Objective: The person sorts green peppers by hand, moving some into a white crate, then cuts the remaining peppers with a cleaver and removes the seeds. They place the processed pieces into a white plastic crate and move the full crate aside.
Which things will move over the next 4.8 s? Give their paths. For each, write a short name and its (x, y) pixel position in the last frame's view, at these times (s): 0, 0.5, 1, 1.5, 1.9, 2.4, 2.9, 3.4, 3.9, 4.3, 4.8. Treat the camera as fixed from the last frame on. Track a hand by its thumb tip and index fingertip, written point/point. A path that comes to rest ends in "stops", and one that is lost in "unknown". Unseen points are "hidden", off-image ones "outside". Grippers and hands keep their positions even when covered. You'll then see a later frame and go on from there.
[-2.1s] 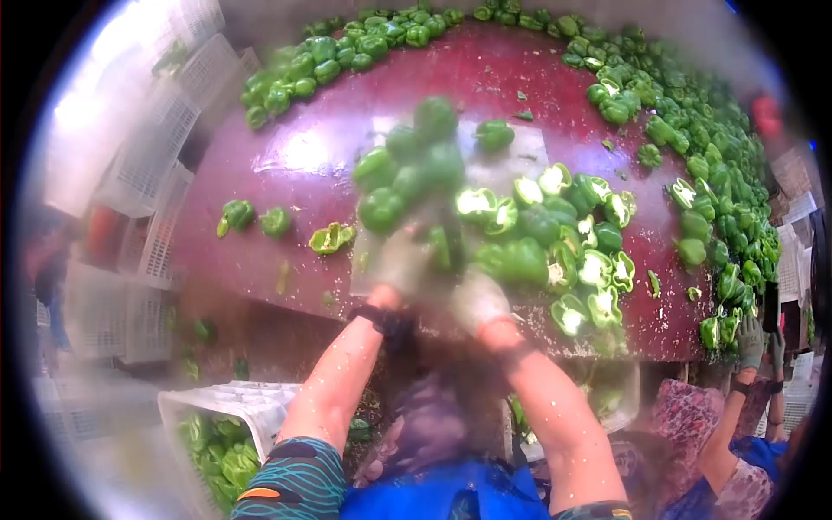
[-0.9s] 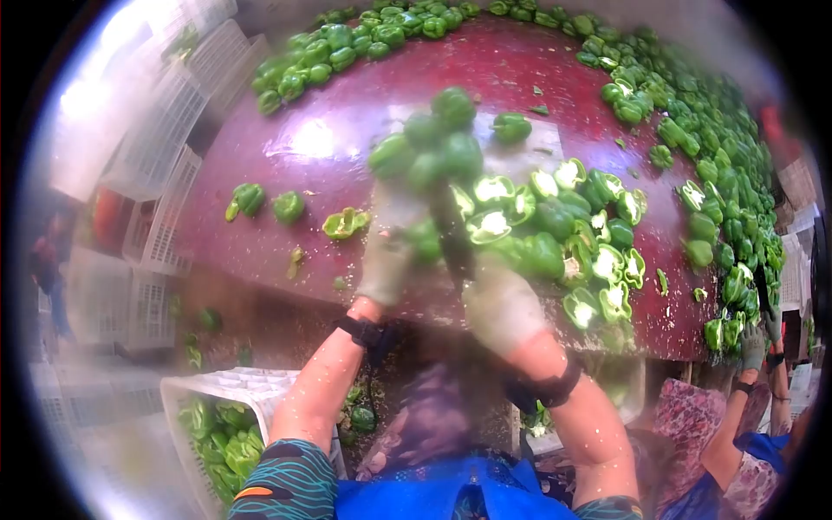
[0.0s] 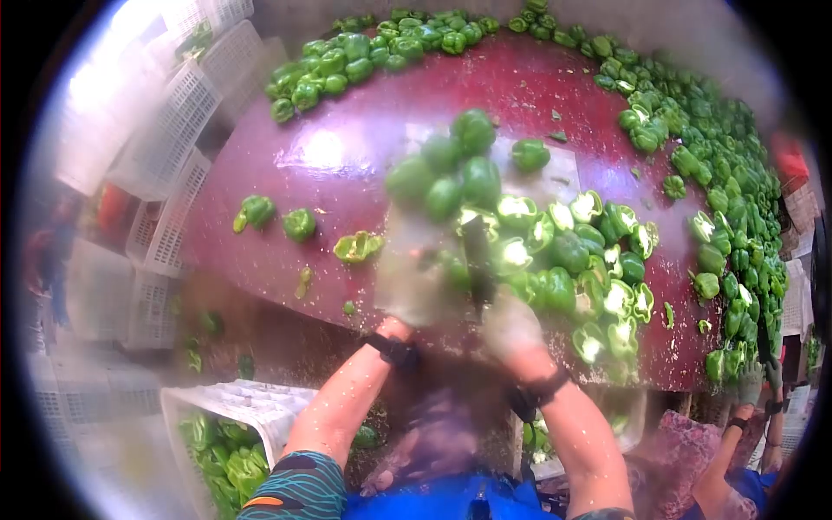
cleaver with wooden handle: (477, 257) (490, 273) (495, 251) (404, 241) (400, 251) (523, 227) (464, 199) (440, 191) (430, 187) (424, 205) (543, 161)
green bell pepper: (410, 179) (413, 168) (410, 250) (411, 247) (413, 243) hidden hidden hidden hidden hidden hidden
green bell pepper: (443, 198) (443, 198) (443, 198) (443, 198) (443, 198) (441, 193) (422, 210) (424, 209) (422, 210) (420, 212) hidden
left hand: (441, 266)/(436, 254) (422, 184)/(422, 167) (399, 248)/(395, 225) (391, 246)/(386, 228) (385, 259)/(382, 238) (432, 200)/(426, 178) (421, 223)/(412, 201) (422, 221)/(412, 208) (411, 220)/(409, 207) (411, 221)/(409, 208) (460, 215)/(465, 200)
right hand: (492, 311)/(498, 301) (496, 323)/(504, 314) (502, 309)/(515, 296) (428, 294)/(432, 291) (422, 287)/(431, 279) (517, 287)/(517, 279) (478, 252)/(481, 243) (459, 234)/(461, 234) (465, 229)/(472, 228) (435, 231)/(439, 234) (529, 230)/(531, 223)

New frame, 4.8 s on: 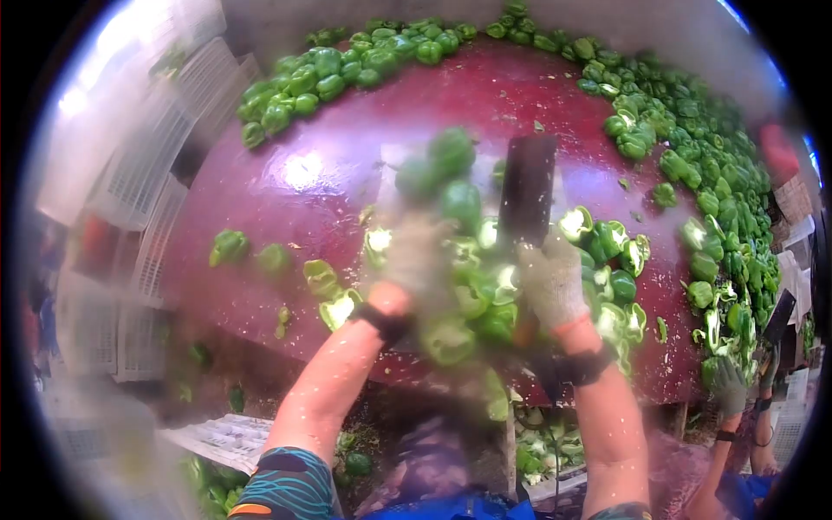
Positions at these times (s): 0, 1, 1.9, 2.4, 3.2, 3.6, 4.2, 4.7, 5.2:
cleaver with wooden handle: (528, 188) (491, 186) (457, 192) (587, 182) (534, 159) (531, 164) (514, 159) (514, 166) (516, 136)
left hand: (439, 248)/(444, 231) (457, 201)/(452, 173) (438, 201)/(435, 187) (504, 183)/(503, 176) (503, 168)/(499, 154) (504, 173)/(499, 159) (502, 167)/(494, 155) (513, 181)/(507, 165) (411, 167)/(413, 160)
right hand: (513, 265)/(516, 258) (508, 240)/(511, 234) (456, 238)/(460, 238) (579, 220)/(576, 219) (541, 190)/(536, 188) (544, 205)/(544, 204) (531, 200)/(532, 197) (521, 206)/(520, 207) (525, 188)/(527, 189)

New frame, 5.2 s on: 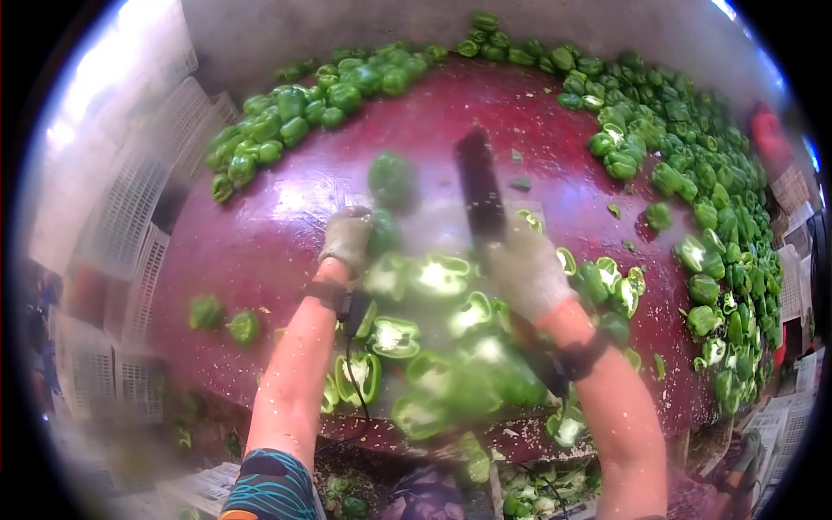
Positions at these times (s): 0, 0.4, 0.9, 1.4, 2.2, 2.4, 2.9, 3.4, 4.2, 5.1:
cleaver with wooden handle: (480, 186) (420, 225) (430, 207) (405, 205) (415, 232) (421, 230) (437, 239) (443, 236) (383, 227) (648, 372)
dark green bell pepper: (380, 233) (419, 243) (422, 239) (412, 230) (411, 251) (417, 248) hidden hidden hidden hidden
large green bell pepper: (391, 179) (391, 179) (391, 179) (391, 179) (391, 179) (391, 179) (398, 179) (369, 225) (361, 230) hidden
green pepper half: hidden hidden hidden hidden hidden hidden (342, 419) (342, 419) (342, 419) (430, 400)
left hand: (374, 223)/(376, 214) (405, 230)/(402, 220) (409, 230)/(403, 222) (429, 244)/(409, 224) (445, 344)/(457, 323) (428, 306)/(437, 285) (405, 187)/(389, 160) (363, 236)/(356, 216) (367, 245)/(354, 218) (417, 447)/(439, 415)
right hand: (493, 249)/(496, 247) (445, 256)/(447, 253) (459, 241)/(458, 239) (453, 233)/(451, 231) (434, 254)/(440, 253) (447, 264)/(448, 261) (461, 278)/(461, 275) (461, 276)/(468, 268) (399, 264)/(404, 259) (652, 404)/(652, 403)

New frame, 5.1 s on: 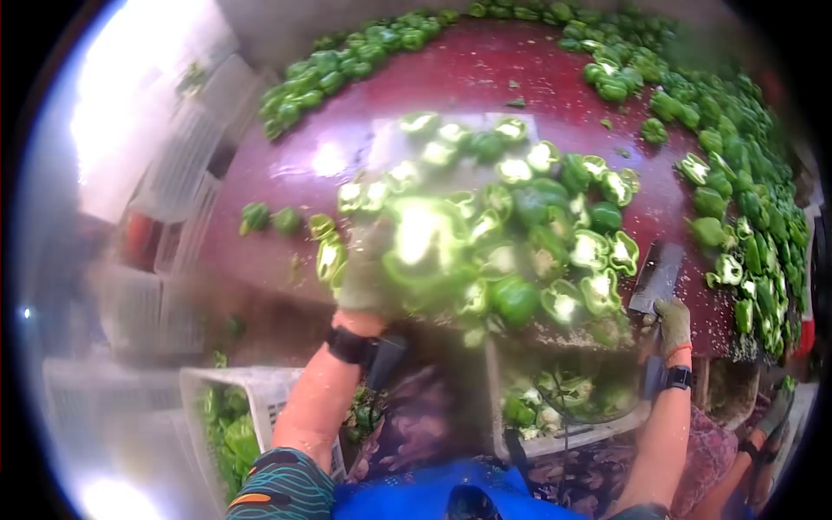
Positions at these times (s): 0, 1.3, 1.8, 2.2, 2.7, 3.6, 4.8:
cleaver with wooden handle: (657, 278) (649, 303) stops
green pepper half: (424, 247) (492, 476) hidden hidden hidden (457, 381) (513, 367)
left hand: (384, 219)/(409, 209) outside/(466, 506) (483, 442)/(480, 417) (479, 433)/(480, 417) (449, 433)/(447, 409) (424, 421)/(438, 401) (526, 419)/(533, 392)
right hand: (657, 300)/(658, 299) outside/(447, 502) (476, 450)/(469, 437) (473, 444)/(469, 434) (468, 435)/(461, 418) (515, 428)/(518, 407) (558, 398)/(560, 373)

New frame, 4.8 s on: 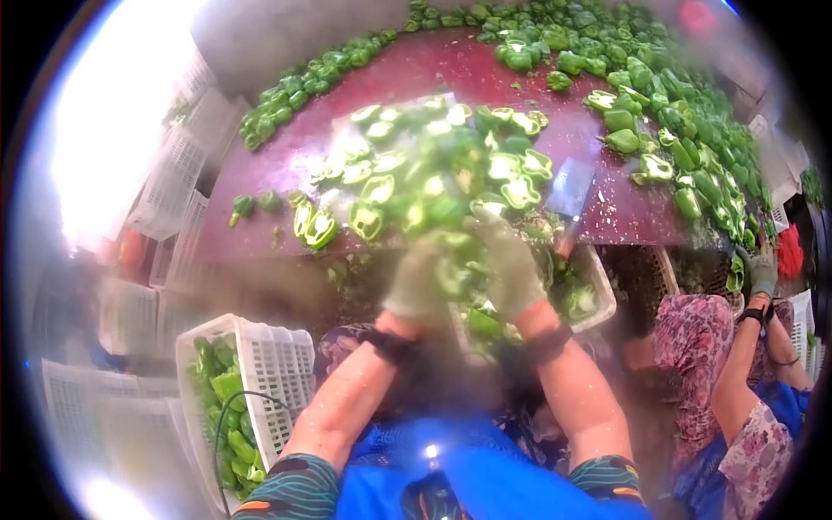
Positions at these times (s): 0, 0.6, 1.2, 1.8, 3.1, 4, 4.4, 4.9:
green pepper half: (458, 260) (439, 264) (414, 263) (420, 276) hidden (209, 361) stops
green pepper half: (321, 229) (321, 229) (321, 229) (321, 229) (321, 229) (321, 229) (317, 221) (362, 245)
left hand: (451, 250)/(457, 238) (427, 275)/(422, 245) (398, 260)/(389, 230) (419, 270)/(424, 242) (408, 243)/(407, 232) (296, 243)/(293, 237) (319, 234)/(323, 225) (401, 320)/(400, 312)
right hand: (482, 242)/(479, 224) (418, 288)/(423, 286) (467, 255)/(467, 253) (434, 278)/(431, 284) (481, 232)/(473, 217) (443, 260)/(443, 255) (435, 265)/(432, 265) (423, 313)/(406, 289)

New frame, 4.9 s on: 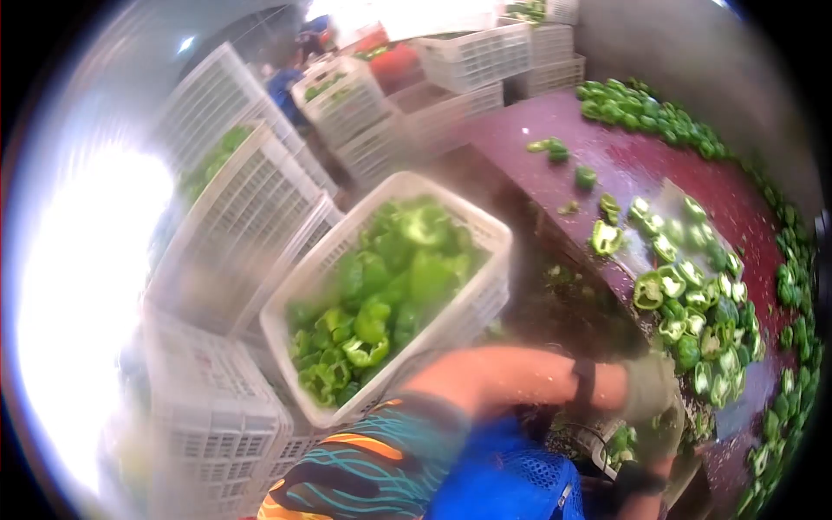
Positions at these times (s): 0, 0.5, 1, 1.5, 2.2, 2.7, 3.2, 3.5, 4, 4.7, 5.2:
green pepper half: (652, 317) (665, 397) (657, 351) (680, 374) (702, 413) (701, 405) (692, 399) (701, 388) (707, 401) (685, 429) (695, 428)
left hand: (643, 406)/(644, 398) (661, 371)/(653, 364) (656, 370)/(667, 354) (685, 394)/(689, 369) (701, 429)/(711, 415) (693, 423)/(708, 409) (700, 400)/(709, 388) (716, 369)/(715, 364) (716, 378)/(717, 376) (693, 425)/(701, 412) (687, 430)/(701, 411)
right hand: (644, 410)/(656, 386) (664, 399)/(663, 384) (651, 386)/(669, 368) (660, 397)/(674, 380) (679, 429)/(690, 413) (671, 421)/(681, 401) (669, 417)/(682, 403) (689, 424)/(703, 412) (704, 420)/(710, 422) (698, 431)/(700, 432) (711, 422)/(712, 413)

